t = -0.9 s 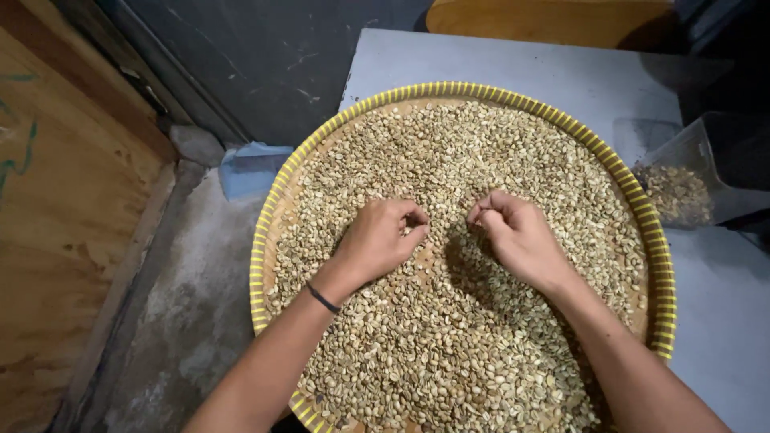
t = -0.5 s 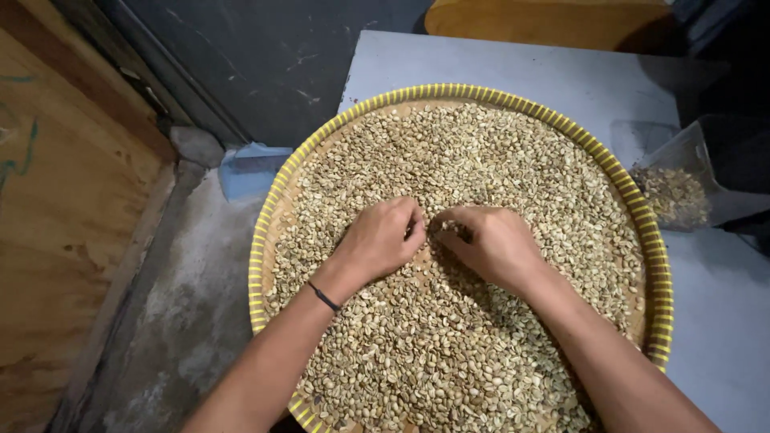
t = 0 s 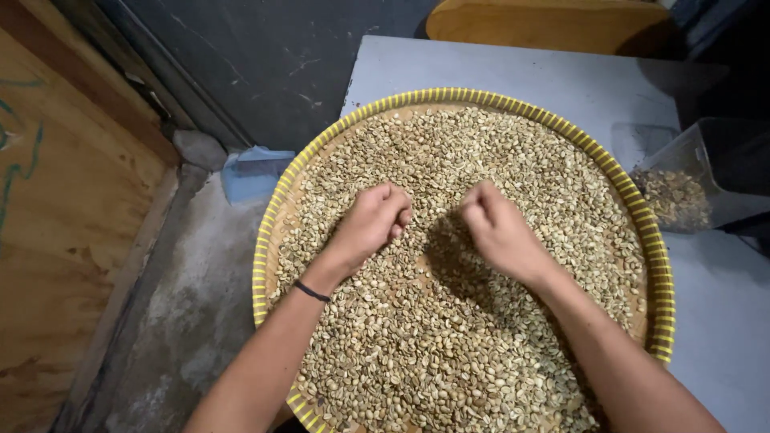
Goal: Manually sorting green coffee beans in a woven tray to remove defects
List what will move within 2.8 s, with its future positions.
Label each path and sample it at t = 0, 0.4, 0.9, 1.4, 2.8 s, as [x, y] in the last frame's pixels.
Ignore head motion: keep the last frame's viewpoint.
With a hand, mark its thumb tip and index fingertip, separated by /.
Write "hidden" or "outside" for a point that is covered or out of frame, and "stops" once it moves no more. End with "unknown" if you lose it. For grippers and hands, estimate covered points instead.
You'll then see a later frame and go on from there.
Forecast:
green coffee bean: hidden [405, 225] [413, 194] hidden hidden
left hand: [406, 199]/[408, 209] [415, 231]/[421, 228] [413, 194]/[417, 206] [419, 227]/[422, 228] [414, 203]/[410, 217]
right hand: [466, 210]/[463, 212] [446, 241]/[432, 225] [460, 219]/[453, 219] [452, 235]/[437, 223] [432, 272]/[434, 272]

